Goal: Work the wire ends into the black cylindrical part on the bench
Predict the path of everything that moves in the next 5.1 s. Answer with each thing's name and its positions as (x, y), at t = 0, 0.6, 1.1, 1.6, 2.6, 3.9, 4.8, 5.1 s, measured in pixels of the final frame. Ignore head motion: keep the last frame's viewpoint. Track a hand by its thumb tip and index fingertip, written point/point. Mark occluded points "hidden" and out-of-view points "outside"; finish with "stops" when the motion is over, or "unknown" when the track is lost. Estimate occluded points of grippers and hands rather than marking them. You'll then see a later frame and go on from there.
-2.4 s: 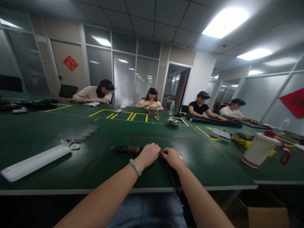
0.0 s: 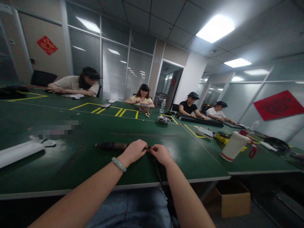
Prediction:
black cylindrical electric screwdriver: (123, 147) (122, 147) (122, 146) (122, 147) (123, 146) (134, 144) (208, 151) (208, 152)
black cable with wire ends: (158, 172) (159, 171) (158, 169) (158, 170) (159, 169) (160, 165) (209, 178) hidden
right hand: (151, 151)/(151, 152) (151, 150)/(150, 151) (151, 148)/(151, 150) (151, 149)/(150, 151) (150, 149)/(150, 151) (160, 144)/(161, 145) (225, 165)/(224, 169) (223, 162)/(228, 167)

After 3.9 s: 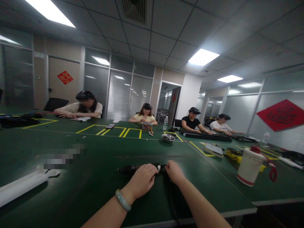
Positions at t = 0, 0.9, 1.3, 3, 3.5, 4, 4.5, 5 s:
black cylindrical electric screwdriver: (140, 169) (222, 174) (222, 174) (218, 171) (208, 172) (198, 173) (187, 174) (124, 177)
black cable with wire ends: (170, 195) (230, 211) hidden hidden hidden hidden hidden (169, 186)
left hand: (153, 178)/(159, 174) (156, 182)/(158, 178) (156, 182)/(159, 178) (154, 183)/(157, 179) (154, 182)/(157, 179) (154, 182)/(158, 177) (160, 187)/(163, 179) (151, 168)/(152, 166)
right hand: (168, 167)/(168, 168) (246, 192)/(246, 197) (242, 188)/(251, 194) (227, 181)/(231, 185) unknown

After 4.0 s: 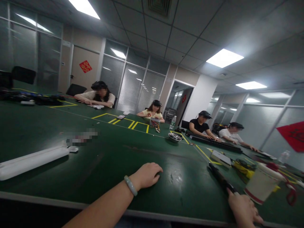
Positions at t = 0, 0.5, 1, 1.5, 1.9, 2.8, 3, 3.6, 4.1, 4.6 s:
black cylindrical electric screwdriver: (203, 178) (192, 177) (132, 166) (131, 165) (131, 164) stops
black cable with wire ends: hidden hidden (174, 183) (177, 193) (180, 201) (166, 197) stops
left hand: (160, 176)/(163, 173) (165, 182)/(169, 175) (158, 163)/(159, 161) (156, 166)/(154, 160) (155, 170)/(156, 160) (153, 168)/(155, 167) stops

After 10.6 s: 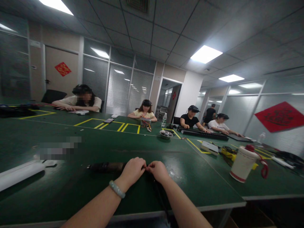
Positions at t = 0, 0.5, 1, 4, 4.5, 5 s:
black cylindrical electric screwdriver: (116, 167) (117, 166) (118, 167) (224, 174) (206, 177) (184, 181)
left hand: (145, 168)/(145, 169) (143, 168)/(145, 169) (142, 168)/(148, 163) (144, 172)/(146, 168) (144, 172)/(146, 169) (152, 173)/(153, 165)
right hand: (148, 169)/(148, 170) (148, 167)/(148, 168) (149, 166)/(149, 165) (232, 179)/(230, 178) unknown

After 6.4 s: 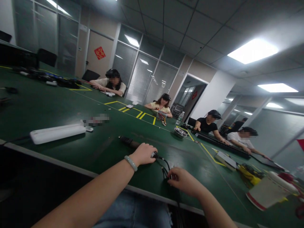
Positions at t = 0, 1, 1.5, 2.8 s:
black cable with wire ends: (166, 174) (163, 182) (164, 188) (165, 171)
left hand: (156, 160)/(156, 153) (157, 158)/(157, 152) (158, 157)/(159, 155) (160, 155)/(159, 154)
right hand: (170, 183)/(168, 179) (161, 157)/(161, 158) (162, 160)/(162, 160) (164, 160)/(164, 160)

